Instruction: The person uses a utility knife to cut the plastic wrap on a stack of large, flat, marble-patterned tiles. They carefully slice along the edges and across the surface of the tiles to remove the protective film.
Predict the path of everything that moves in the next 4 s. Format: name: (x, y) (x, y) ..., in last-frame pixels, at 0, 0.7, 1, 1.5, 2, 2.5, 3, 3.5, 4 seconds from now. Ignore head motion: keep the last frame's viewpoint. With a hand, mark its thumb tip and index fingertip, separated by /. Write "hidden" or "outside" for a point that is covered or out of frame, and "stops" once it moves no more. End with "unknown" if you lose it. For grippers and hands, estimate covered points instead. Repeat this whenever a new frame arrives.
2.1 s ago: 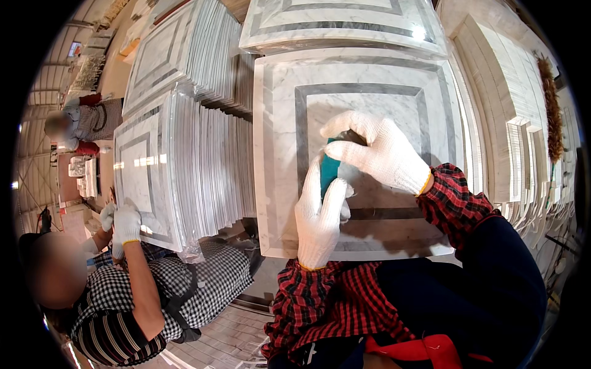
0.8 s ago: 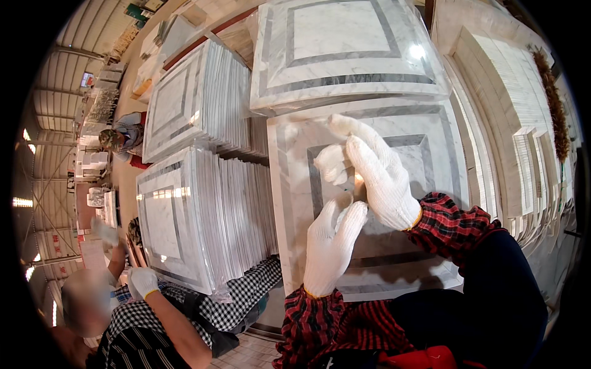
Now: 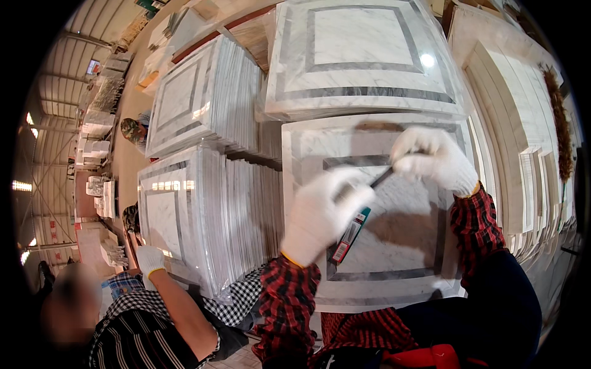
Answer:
metal utility knife blade: (383, 176) (429, 86) (445, 101) (366, 99) (369, 110) (334, 100) (327, 103) (325, 106) hidden
marble tile with gray square borders: (360, 42) (358, 40) (359, 53) (350, 58) (344, 56) (340, 59) (337, 61) stops
left hand: (365, 192)/(359, 176) (268, 107)/(268, 103) (277, 140)/(271, 132) (296, 143)/(266, 131) (303, 126)/(270, 118) stops
right hand: (398, 167)/(397, 159) (454, 92)/(449, 85) (469, 106)/(461, 100) (383, 89)/(383, 86) (388, 107)/(380, 99) (345, 97)/(341, 90) (337, 99)/(342, 95) (347, 99)/(345, 93) (351, 103)/(348, 99)

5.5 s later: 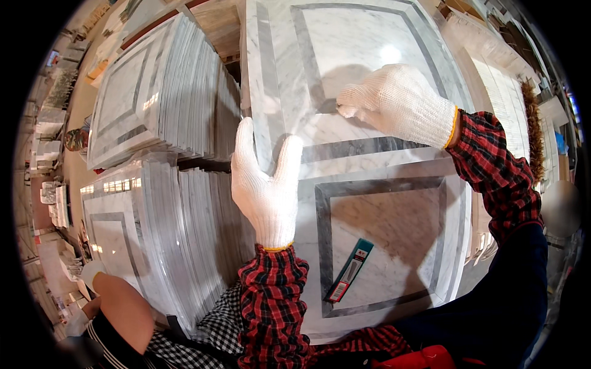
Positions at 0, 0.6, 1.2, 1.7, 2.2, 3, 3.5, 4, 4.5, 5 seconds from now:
right hand: (356, 106)/(351, 106) (344, 116)/(342, 112) (343, 116)/(345, 113) (341, 110)/(337, 102) (343, 114)/(341, 103) (353, 106)/(354, 102) (338, 105)/(337, 95) (348, 106)/(349, 103) (348, 108)/(350, 102) (323, 90)/(324, 88)

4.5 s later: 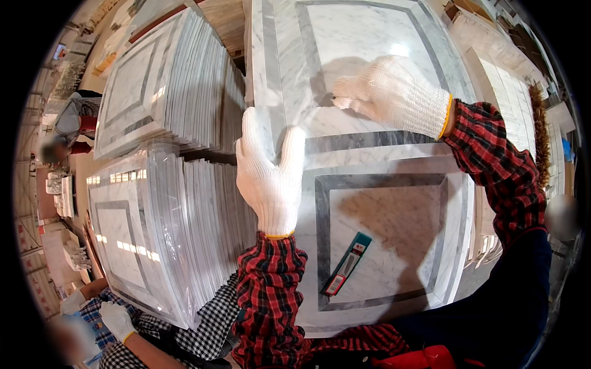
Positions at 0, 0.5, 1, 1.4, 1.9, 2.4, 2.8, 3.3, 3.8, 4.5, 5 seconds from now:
metal utility knife blade: (328, 100) (330, 98) (332, 96) (333, 95) (318, 84) (330, 99) (325, 99) (324, 100) stops
right hand: (348, 102)/(350, 95) (323, 83)/(324, 81) (329, 84)/(331, 80) (348, 86)/(346, 79) (333, 83)/(324, 73) (342, 98)/(344, 89) (341, 97)/(348, 89) (339, 96)/(349, 87) (342, 88)/(347, 86) stops

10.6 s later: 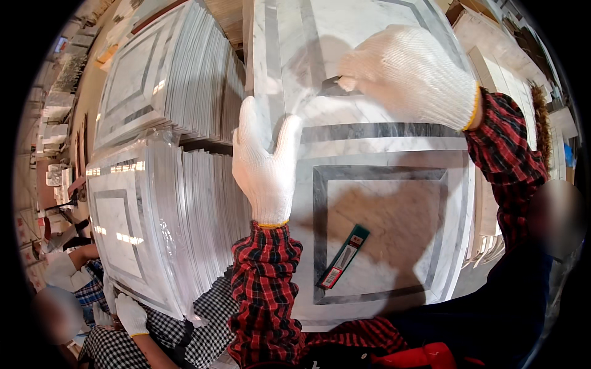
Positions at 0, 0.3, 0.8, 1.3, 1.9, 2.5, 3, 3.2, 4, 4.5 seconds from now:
right hand: (353, 81)/(361, 74) (344, 87)/(352, 76) (341, 83)/(355, 77) (360, 82)/(359, 80) (349, 87)/(360, 82) (354, 85)/(360, 82) (352, 88)/(353, 85) (352, 95)/(352, 92) (351, 93)/(347, 89) (344, 95)/(342, 92)

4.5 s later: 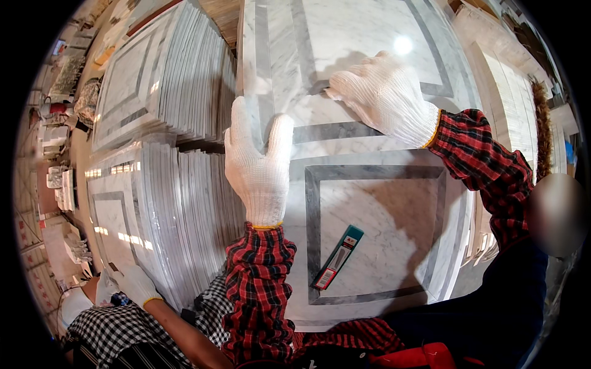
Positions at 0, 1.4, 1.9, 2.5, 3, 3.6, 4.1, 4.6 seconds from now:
metal utility knife blade: (319, 88) (305, 59) (293, 63) (288, 66) (287, 68) (246, 86) (304, 47) (291, 61)
right hand: (338, 92)/(336, 89) (315, 78)/(317, 68) (316, 81)/(314, 72) (311, 80)/(309, 72) (309, 80)/(310, 70) (271, 96)/(270, 89) (322, 70)/(328, 74) (315, 81)/(318, 74)

